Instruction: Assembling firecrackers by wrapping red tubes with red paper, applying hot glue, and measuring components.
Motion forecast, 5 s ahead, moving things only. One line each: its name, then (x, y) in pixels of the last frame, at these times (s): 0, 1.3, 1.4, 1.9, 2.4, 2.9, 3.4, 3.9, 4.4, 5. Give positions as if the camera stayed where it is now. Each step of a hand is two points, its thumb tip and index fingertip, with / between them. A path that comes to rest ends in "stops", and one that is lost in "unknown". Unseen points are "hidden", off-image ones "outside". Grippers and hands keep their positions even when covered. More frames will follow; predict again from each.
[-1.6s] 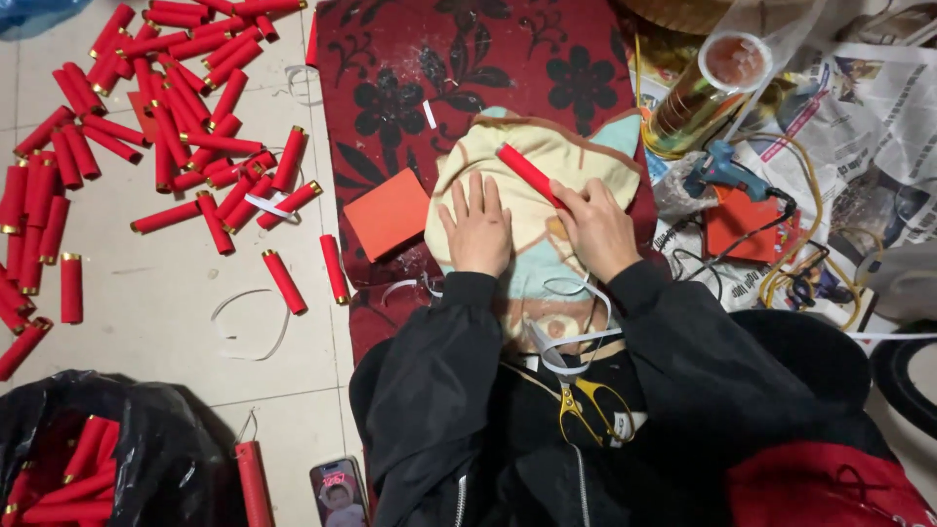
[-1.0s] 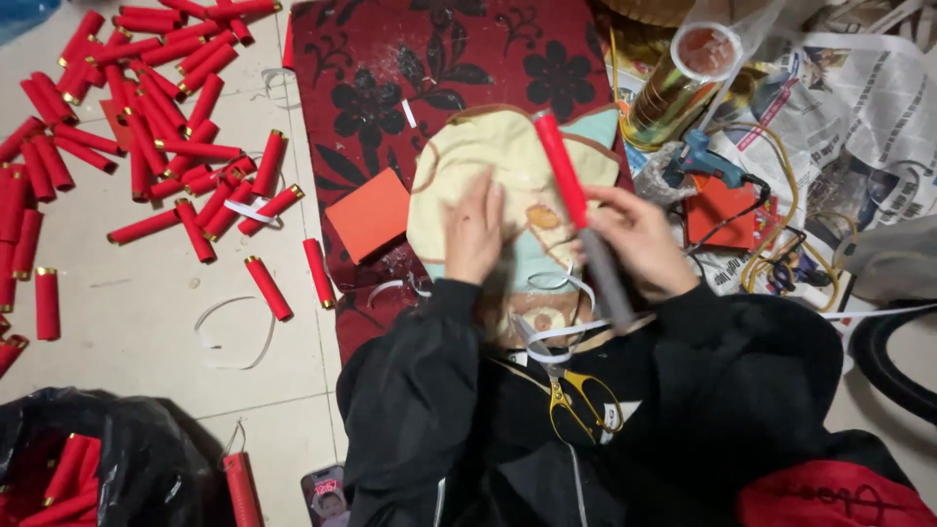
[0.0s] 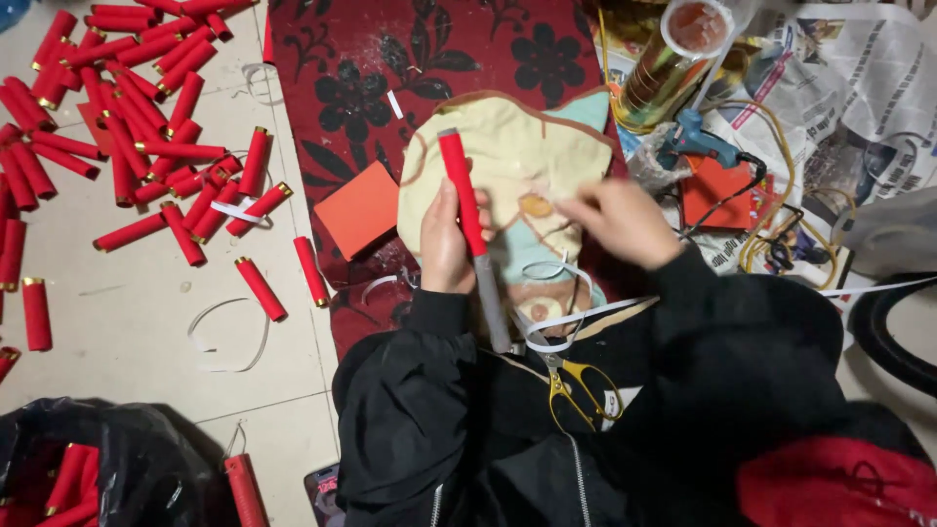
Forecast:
gray plastic rod: (476, 242) (462, 223) (486, 226) (575, 368) (536, 261) (488, 241) (488, 253) (484, 246) (506, 217) (502, 216)
red paper tube: (464, 193) (456, 183) (490, 194) (626, 382) (551, 228) (488, 200) (482, 203) (478, 200) (512, 196) (504, 196)
gold foil tape strip: hidden (572, 291) (587, 291) (662, 305) (607, 237) (571, 220) (657, 223) (679, 229) (721, 200) (704, 205)
curled white backing strip: (559, 305) (538, 254) (551, 239) (632, 250) (614, 211) (606, 195) (612, 177) hidden hidden (586, 212)
left hand: (447, 180)/(470, 169) (486, 187)/(483, 185) (521, 210)/(509, 209) (613, 395)/(615, 378) (587, 252)/(580, 240) (529, 215)/(524, 215) (519, 214)/(518, 220) (504, 197)/(500, 166) (512, 200)/(521, 163) (507, 196)/(510, 152)
right hand: (556, 202)/(579, 219) (610, 277)/(613, 280) (617, 289)/(629, 292) (674, 292)/(702, 292) (631, 240)/(603, 216) (625, 261)/(590, 216) (533, 220)/(524, 198) (564, 198)/(555, 189) (542, 187)/(535, 188) (542, 189)/(536, 186)

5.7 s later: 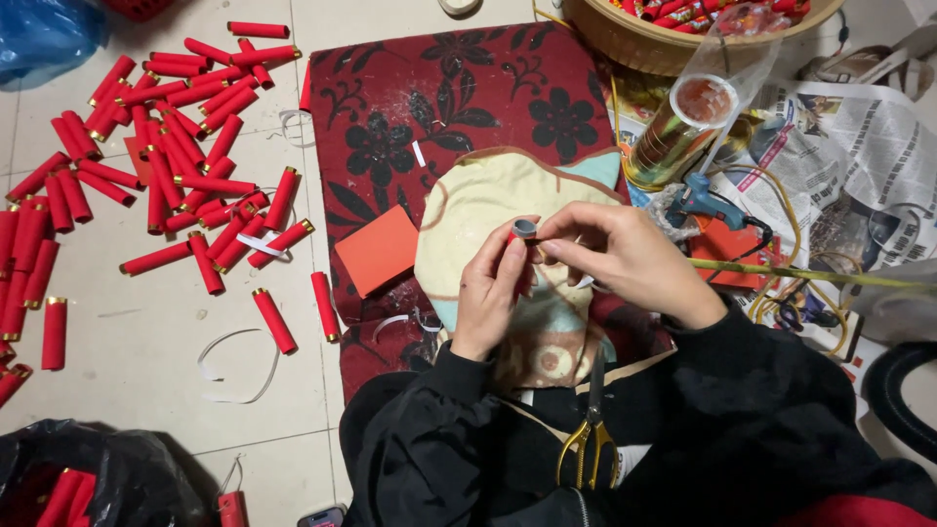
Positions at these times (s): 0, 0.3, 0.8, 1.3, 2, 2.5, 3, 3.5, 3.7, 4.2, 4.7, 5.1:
gray plastic rod: (514, 271) (510, 277) (505, 313) (513, 327) (531, 326) (535, 328) (533, 339) (527, 348) (529, 349) (528, 349) (530, 350) (529, 342)
red paper tube: (517, 256) (512, 259) (509, 288) (513, 299) (529, 301) (533, 301) (534, 310) (530, 310) (530, 311) (529, 311) (532, 313) (522, 305)
gold-handled scissors: (593, 422) (593, 422) (593, 422) (593, 422) (593, 422) (593, 422) (593, 422) (593, 422) (594, 423) (583, 399) (551, 320) (560, 327)
gold foil tape strip: (703, 265) (708, 256) (727, 259) (723, 255) (720, 256) (720, 258) (723, 261) (735, 264) (741, 265) (745, 268) (738, 266) (745, 273)
left hand: (514, 244)/(528, 218) (501, 242)/(520, 221) (500, 240)/(518, 229) (499, 249)/(520, 241) (511, 255)/(533, 247) (513, 253)/(535, 248) (531, 258)/(537, 253) (529, 253)/(535, 258) (529, 255)/(533, 257) (521, 256)/(525, 259) (530, 255)/(526, 254) (499, 251)/(526, 246)
right hand: (548, 246)/(537, 242) (586, 234)/(566, 205) (579, 252)/(579, 247) (600, 253)/(598, 248) (571, 248)/(569, 247) (556, 252)/(557, 249) (553, 257)/(552, 256) (604, 406)/(600, 394) (585, 471)/(604, 403) (575, 432)/(571, 387) (537, 345)/(541, 318) (553, 351)/(539, 331)

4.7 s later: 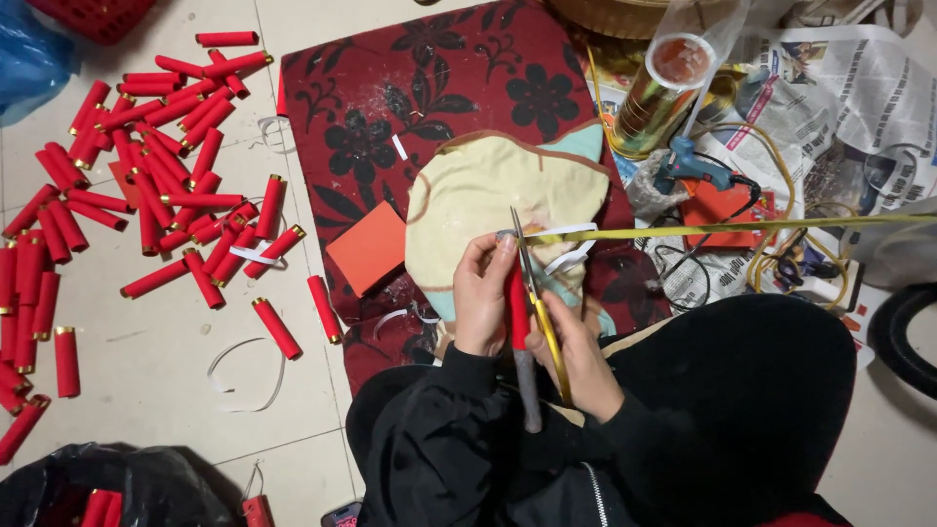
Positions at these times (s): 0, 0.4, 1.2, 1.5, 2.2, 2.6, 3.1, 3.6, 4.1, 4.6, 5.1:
gray plastic rod: (520, 332) (518, 324) (491, 323) (469, 335) (497, 320) (526, 326) (567, 337) (542, 326) (559, 284) (484, 287) (481, 267)
red paper tube: (517, 296) (507, 289) (454, 286) (436, 287) (432, 282) (283, 219) (299, 195) stops
gold-handled scissors: (537, 300) (548, 306) (544, 382) stops
curled white backing strip: (568, 249) (568, 249) (568, 249) (575, 285) (594, 308) (596, 299) (583, 290) (302, 222) (291, 336) stops
left hand: (510, 238)/(508, 238) (480, 237)/(507, 230) (449, 250)/(439, 222) (402, 239)/(419, 222) (388, 243)/(412, 255) (272, 211)/(187, 218) (565, 326)/(565, 320) (246, 244)/(239, 239) (403, 263)/(394, 246) (460, 261)/(471, 255) (470, 245)/(470, 226)
right hand: (525, 327)/(529, 299) (542, 331)/(529, 313) (573, 404)/(567, 375) (569, 335)/(571, 321) (527, 349)/(525, 322) (573, 346)/(566, 333) (591, 351)/(602, 347) (584, 343)/(581, 337) (600, 311)/(590, 294) (630, 303)/(635, 322) (744, 256)/(740, 248)

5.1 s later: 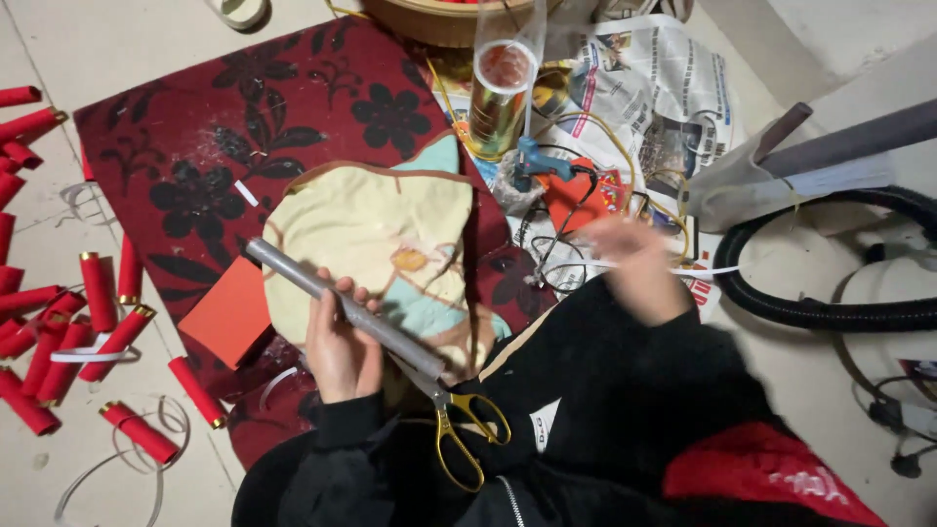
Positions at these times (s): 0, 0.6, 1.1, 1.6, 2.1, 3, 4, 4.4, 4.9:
gray plastic rod: (346, 309) (359, 299) (362, 307) (371, 304) (543, 294) (301, 307) (318, 276) (420, 219) (396, 269)
gold foil tape strip: hidden hidden hidden (810, 109) (587, 191) (445, 266) (495, 285) (423, 313) (423, 313)
white tape roll: hidden hidden hidden (788, 125) (576, 117) hidden hidden hidden hidden
left hand: (326, 290)/(324, 268) (343, 283)/(343, 264) (345, 291)/(346, 269) (358, 276)/(359, 262) (578, 292)/(578, 279) (330, 286)/(327, 274) (307, 260)/(328, 241) (313, 251)/(272, 226) (248, 274)/(252, 281)
right hand: (588, 242)/(582, 236) (799, 150)/(801, 178) (756, 147)/(762, 169) (869, 62)/(824, 123) (666, 97)/(615, 115) (635, 252)/(662, 268) (397, 328)/(374, 276) (464, 255)/(453, 230) (440, 287)/(425, 263)

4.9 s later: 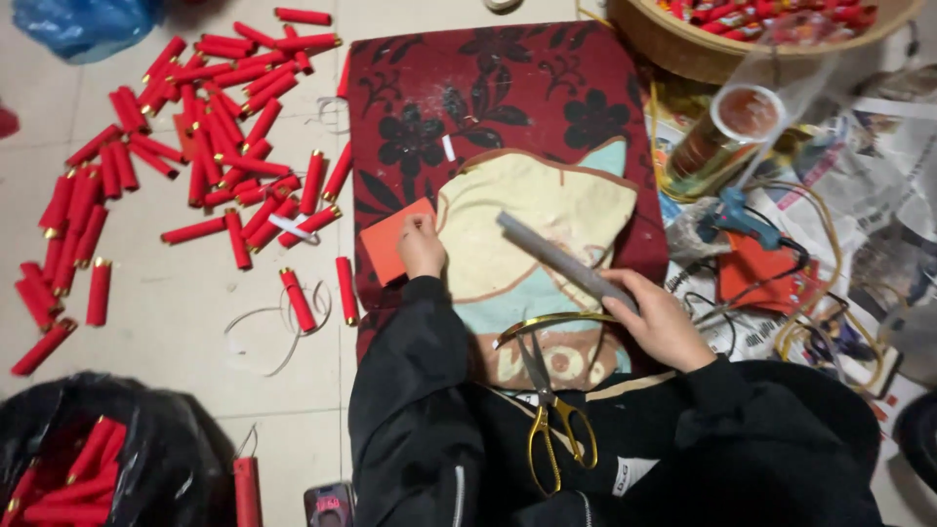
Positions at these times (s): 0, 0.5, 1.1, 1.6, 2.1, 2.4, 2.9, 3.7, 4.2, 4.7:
gray plastic rod: (571, 266) (584, 250) (582, 253) (575, 236) (570, 260) (587, 251) (584, 247) (581, 267) (580, 260) (582, 256)
red wrapping paper piece: (395, 242) (394, 225) (396, 228) (543, 241) (541, 242) (545, 237) (545, 241) (544, 262) stops
left hand: (427, 217)/(426, 224) (418, 260)/(408, 218) (390, 262)/(394, 252) (519, 264)/(513, 271) (516, 256)/(508, 252) (515, 241)/(510, 237) (513, 239)/(509, 228) (515, 286)/(513, 264) (517, 275)/(511, 256) (516, 270)/(511, 261)
right hand: (606, 300)/(599, 273) (615, 292)/(611, 266) (614, 292)/(610, 265) (626, 263)/(618, 237) (609, 260)/(599, 256) (594, 257)/(593, 245) (565, 259)/(561, 243) (562, 283)/(565, 261) (557, 268)/(561, 257) (562, 270)/(568, 257)

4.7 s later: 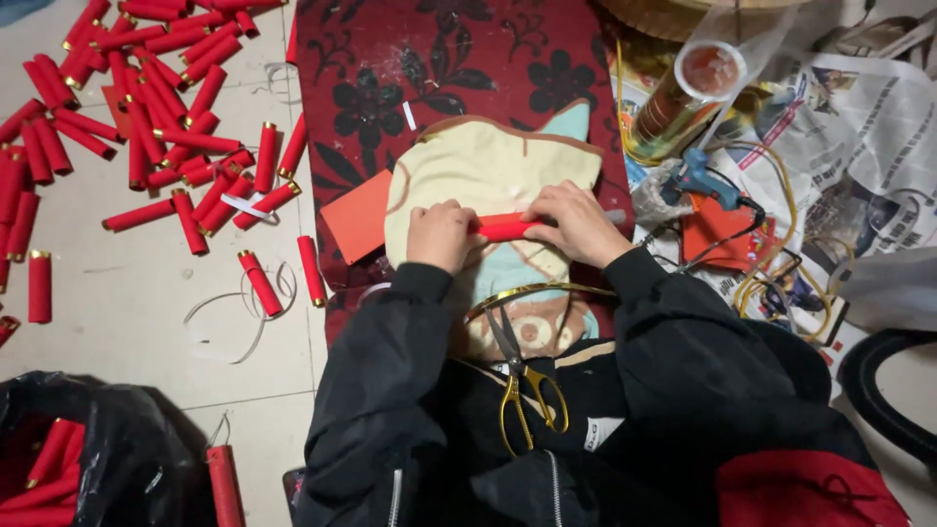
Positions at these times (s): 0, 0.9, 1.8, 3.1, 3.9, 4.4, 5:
gray plastic rod: (545, 222) (533, 214) (530, 212) (536, 207) (538, 206) (587, 243) (506, 228)
red wrapping paper piece: (502, 227) (495, 216) (481, 221) (499, 211) (497, 211) (552, 230) (475, 187)
blue hot glue gun: (703, 177) (696, 166) (497, 207) (725, 163) (698, 181) stops
left hand: (480, 240)/(474, 231) (514, 251)/(504, 214) (513, 261)/(499, 224) (516, 241)/(500, 203) (488, 228)/(475, 193) (477, 234)/(449, 175) (454, 188)/(477, 171)
right hand: (525, 237)/(531, 225) (694, 178)/(716, 190) (505, 225)/(509, 199) (714, 180)/(743, 186) (520, 216)/(517, 204) (579, 248)/(573, 228) (506, 217)/(495, 193)

